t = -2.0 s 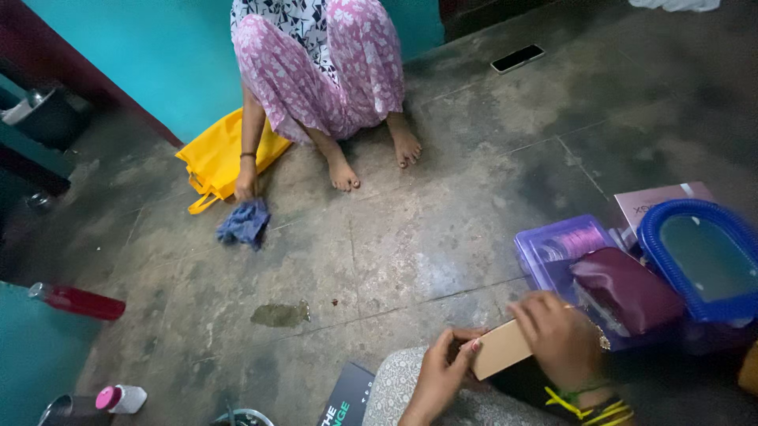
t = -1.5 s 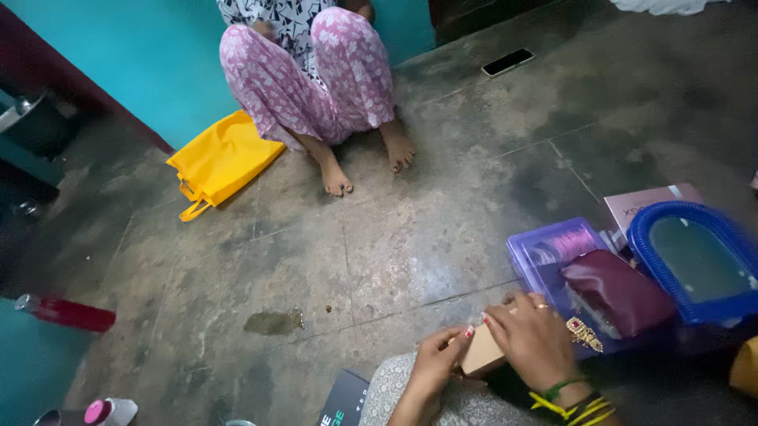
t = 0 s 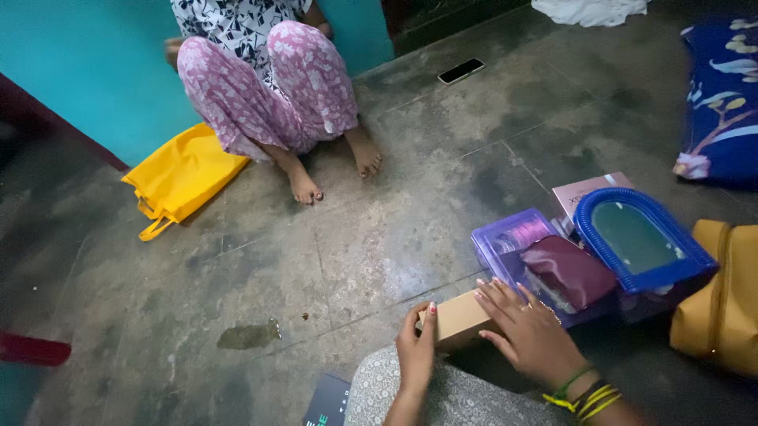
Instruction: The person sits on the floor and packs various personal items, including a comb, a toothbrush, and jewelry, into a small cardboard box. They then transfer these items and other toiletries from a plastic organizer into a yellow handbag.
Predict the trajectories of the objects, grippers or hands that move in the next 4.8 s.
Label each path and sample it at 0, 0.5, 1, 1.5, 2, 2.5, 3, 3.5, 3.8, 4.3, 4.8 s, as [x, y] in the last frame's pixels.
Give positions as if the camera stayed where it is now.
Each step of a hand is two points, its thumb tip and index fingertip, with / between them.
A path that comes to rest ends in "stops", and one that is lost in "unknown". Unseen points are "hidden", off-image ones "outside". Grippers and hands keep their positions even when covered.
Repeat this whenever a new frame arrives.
small brown cardboard box: [459, 318] [455, 317] [457, 313] [455, 313] [461, 297] [459, 285] [475, 279] [484, 290] stops
yellow zippered handbag: [722, 298] [722, 298] [722, 298] [722, 298] [722, 298] [722, 298] [744, 290] outside outside [680, 376] [596, 322]
left hand: [432, 310]/[431, 305] [445, 315]/[431, 299] [459, 335]/[449, 300] [452, 335]/[457, 301] [457, 332]/[468, 299] [457, 327]/[468, 308] [464, 328]/[466, 302] [474, 325]/[459, 296] [482, 323]/[470, 292] [530, 361]/[492, 308] [486, 352]/[452, 295]
right hand: [485, 334]/[479, 290] [482, 331]/[479, 291] [479, 339]/[478, 293] [494, 324]/[474, 285] [505, 327]/[493, 300] [494, 338]/[483, 314] [712, 288]/outside [683, 311]/[728, 301] outside [568, 404]/[561, 375] [625, 351]/[638, 328]

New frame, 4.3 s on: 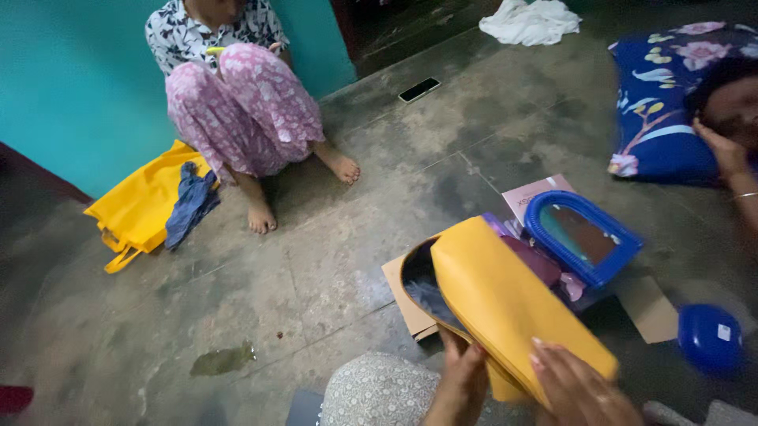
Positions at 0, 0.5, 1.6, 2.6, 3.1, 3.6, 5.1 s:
yellow zippered handbag: [503, 308] [496, 298] [475, 299] [510, 365] [450, 327] [435, 292] [415, 299]
maroon pouch: [535, 260] [535, 260] [535, 260] [535, 260] [535, 260] [535, 260] [418, 285]
left hand: [482, 348]/[452, 305] [444, 345]/[416, 297] [453, 341]/[479, 320] [489, 400]/[463, 380] [414, 339]/[404, 344] [401, 307]/[398, 322] [403, 309]/[387, 281]
right hand: [519, 384]/[508, 357] [565, 331]/[574, 310] [546, 381]/[542, 365] [686, 107]/[682, 114] [610, 224]/[608, 206] [501, 310]/[497, 293] [432, 277]/[423, 279]

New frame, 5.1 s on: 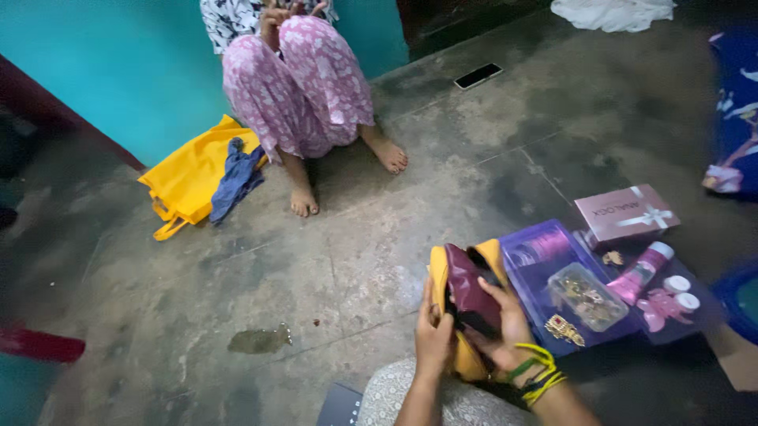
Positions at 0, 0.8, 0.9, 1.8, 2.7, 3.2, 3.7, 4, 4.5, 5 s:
yellow zippered handbag: [469, 310] [471, 300] [472, 298] [460, 302] [457, 299] [472, 298] [467, 301] [474, 306] stops
maroon pouch: [471, 293] [460, 284] [462, 284] [482, 307] stops
small clear jewelry box: [586, 297] [586, 297] [586, 297] [586, 297] [479, 285] [467, 277] [462, 265] [473, 277] stops
gold jewelry piece with red stone: [565, 330] [565, 330] [565, 330] [565, 330] [565, 330] [565, 330] [565, 330] [565, 330] [560, 326] [548, 280]
left hand: [449, 315]/[431, 281] [445, 314]/[433, 283] [452, 314]/[438, 280] [461, 308]/[450, 277] [454, 301]/[438, 270] [446, 304]/[433, 275] [451, 307]/[441, 280] [454, 305]/[448, 282] [458, 309]/[448, 286] [457, 309]/[453, 286]
right hand: [485, 285]/[474, 286] [468, 292]/[476, 271] [464, 311]/[461, 282] [503, 294]/[508, 257] [503, 275]/[483, 271] [463, 294]/[460, 269] [458, 284]/[451, 252] [582, 306]/[579, 286] [552, 335]/[567, 316] [545, 290]/[533, 284]

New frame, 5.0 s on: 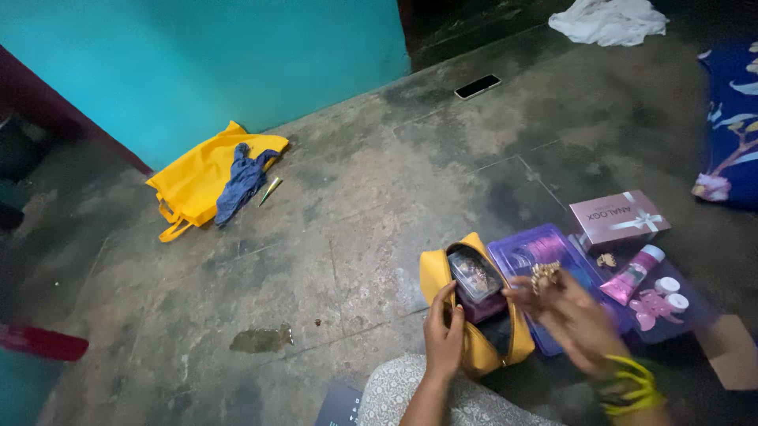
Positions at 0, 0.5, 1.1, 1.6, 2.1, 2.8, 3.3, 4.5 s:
gold jewelry piece with red stone: [545, 278] hidden hidden [504, 357] stops
pink hair clip: [653, 309] [653, 309] [653, 309] [653, 309] [650, 312] [483, 334] hidden [499, 351]
left hand: [458, 308]/[454, 286] [456, 312]/[449, 287] [452, 313]/[449, 287] [464, 310]/[460, 290] [465, 321]/[451, 311] [456, 326]/[449, 316] [462, 325]/[455, 318] [466, 329]/[459, 319]
right hand: [542, 289]/[531, 283] [479, 325]/[470, 312] [487, 325]/[488, 321] [656, 300]/[657, 280] [632, 312]/[651, 297] [484, 340]/[473, 323] [487, 332]/[473, 319] [556, 314]/[560, 312]

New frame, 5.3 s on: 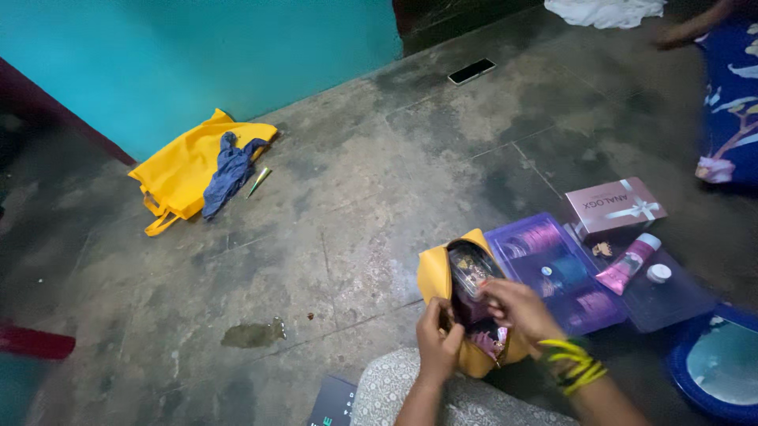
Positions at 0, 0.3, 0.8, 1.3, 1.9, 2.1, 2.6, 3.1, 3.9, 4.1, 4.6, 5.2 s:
gold jewelry piece with red stone: [497, 349] [497, 349] [497, 349] hidden hidden hidden [528, 298] [566, 322] [585, 318] [601, 322] [617, 329] [640, 336]
pink hair clip: [489, 341] [482, 332] [470, 318] hidden hidden hidden hidden hidden hidden hidden hidden hidden
left hand: [458, 324]/[450, 315] [459, 327]/[452, 318] [454, 323]/[447, 315] [459, 319]/[451, 311] [466, 323]/[458, 317] [465, 320]/[457, 309] [482, 322]/[465, 295] [564, 345]/[557, 324] [544, 346]/[551, 349] [543, 343]/[550, 350] [540, 346]/[545, 347] [545, 356]/[547, 353]
right hand: [486, 284]/[476, 291] [479, 335]/[483, 334] [479, 313]/[483, 310] [482, 326]/[488, 321] [481, 354]/[471, 337] [485, 339]/[478, 328] [542, 306]/[541, 287] [577, 336]/[575, 326] [594, 328]/[605, 329] [612, 332]/[623, 337] [619, 342]/[634, 346] [630, 348]/[647, 350]

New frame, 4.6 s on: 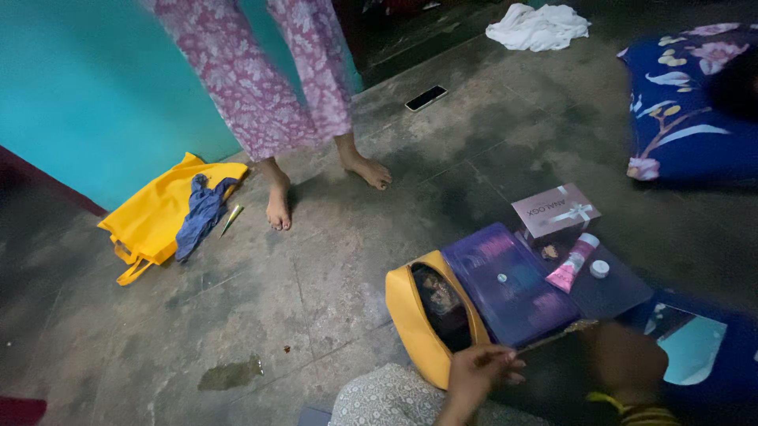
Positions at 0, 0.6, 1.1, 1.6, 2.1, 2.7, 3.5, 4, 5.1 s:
gold jewelry piece with red stone: [574, 328] [595, 332] [567, 356] [532, 349] [521, 352] [520, 352] [502, 369] [503, 360] [502, 363]
left hand: [507, 353]/[513, 353] [511, 362]/[514, 358] [494, 355]/[509, 346] [510, 357]/[515, 344] [515, 357]/[516, 349] [514, 355]/[514, 349] [497, 350]/[503, 338] [499, 350]/[501, 336] [502, 349]/[489, 328]
right hand: [581, 340]/[595, 342] [592, 345]/[609, 345] [583, 362]/[600, 364] [551, 346]/[536, 340] [547, 343]/[542, 329] [537, 355]/[531, 338] [529, 348]/[519, 331] [521, 353]/[512, 330] [521, 355]/[510, 336]

